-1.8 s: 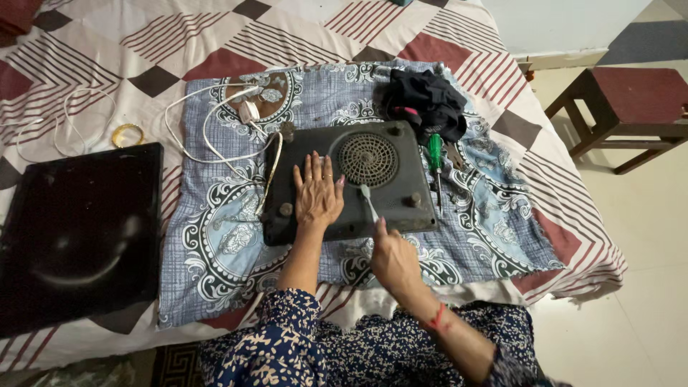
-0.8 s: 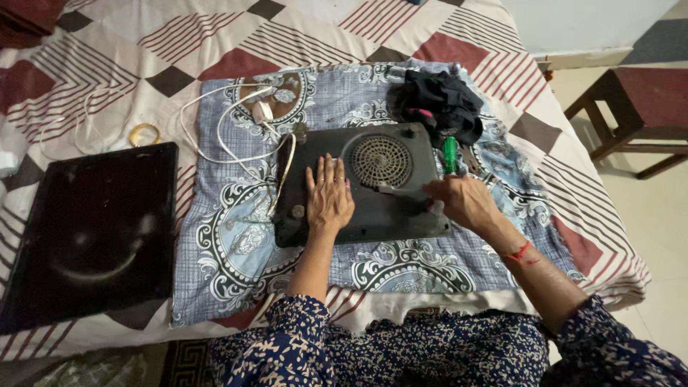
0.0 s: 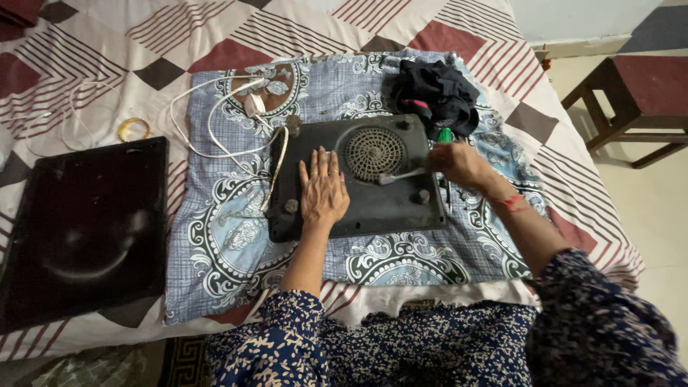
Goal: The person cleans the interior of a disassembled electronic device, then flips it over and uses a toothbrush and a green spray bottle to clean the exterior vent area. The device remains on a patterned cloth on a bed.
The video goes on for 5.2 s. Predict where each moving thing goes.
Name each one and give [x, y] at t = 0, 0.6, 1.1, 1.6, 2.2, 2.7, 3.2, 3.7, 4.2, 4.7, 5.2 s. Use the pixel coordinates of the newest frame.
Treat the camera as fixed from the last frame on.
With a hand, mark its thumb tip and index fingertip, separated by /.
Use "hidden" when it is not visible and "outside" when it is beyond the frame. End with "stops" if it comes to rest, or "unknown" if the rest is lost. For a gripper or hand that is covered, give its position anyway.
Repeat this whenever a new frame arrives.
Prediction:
grey toothbrush: [407, 175] [418, 176] [398, 180] [397, 166] [403, 175] [400, 164] [397, 157] [382, 140] [373, 145] [367, 152] [367, 171]
left hand: [342, 176]/[331, 152] [341, 174]/[329, 150] [341, 175]/[330, 150] [355, 177]/[338, 152] [362, 178]/[342, 151] [361, 178]/[341, 152] [361, 177]/[342, 150] [353, 174]/[342, 151] [347, 174]/[341, 151] stops
right hand: [435, 164]/[430, 162] [450, 170]/[439, 169] [429, 177]/[417, 173] [427, 184]/[412, 176] [423, 202]/[416, 174] [416, 190]/[410, 176] [409, 175]/[410, 171] [396, 155]/[393, 155] [382, 165]/[383, 160] [383, 170]/[378, 162] [384, 206]/[381, 175]

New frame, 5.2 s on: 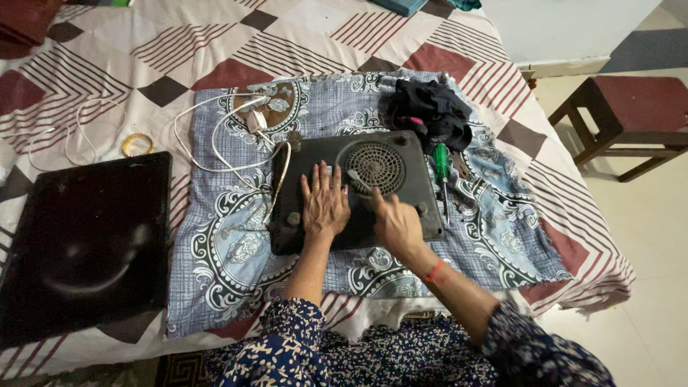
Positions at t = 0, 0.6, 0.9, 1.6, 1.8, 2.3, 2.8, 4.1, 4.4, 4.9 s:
grey toothbrush: [365, 185] [363, 192] [382, 148] [405, 143] [419, 168] [430, 158] [437, 173] [423, 178] [421, 175] [430, 153]
right hand: [383, 219]/[379, 189] [382, 229]/[376, 196] [395, 163]/[390, 157] [413, 162]/[408, 149] [431, 188]/[425, 173] [438, 167]/[438, 164] [441, 188]/[437, 175] [442, 200]/[432, 186] [435, 189]/[426, 183] [443, 168]/[438, 163]

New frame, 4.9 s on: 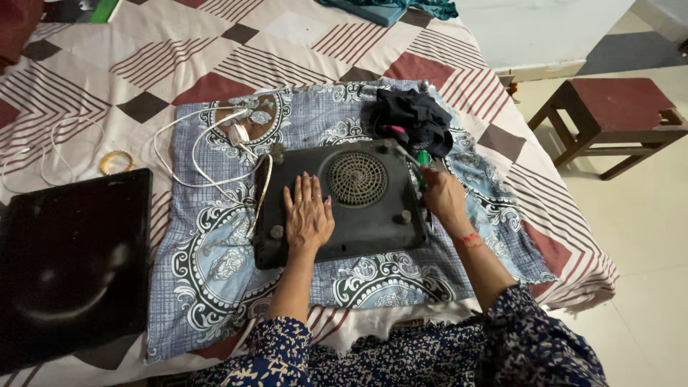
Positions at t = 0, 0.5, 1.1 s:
grey toothbrush: [414, 161] [419, 168] [424, 201]
right hand: [427, 176]/[421, 170] [430, 182]/[428, 176] [429, 215]/[425, 207]

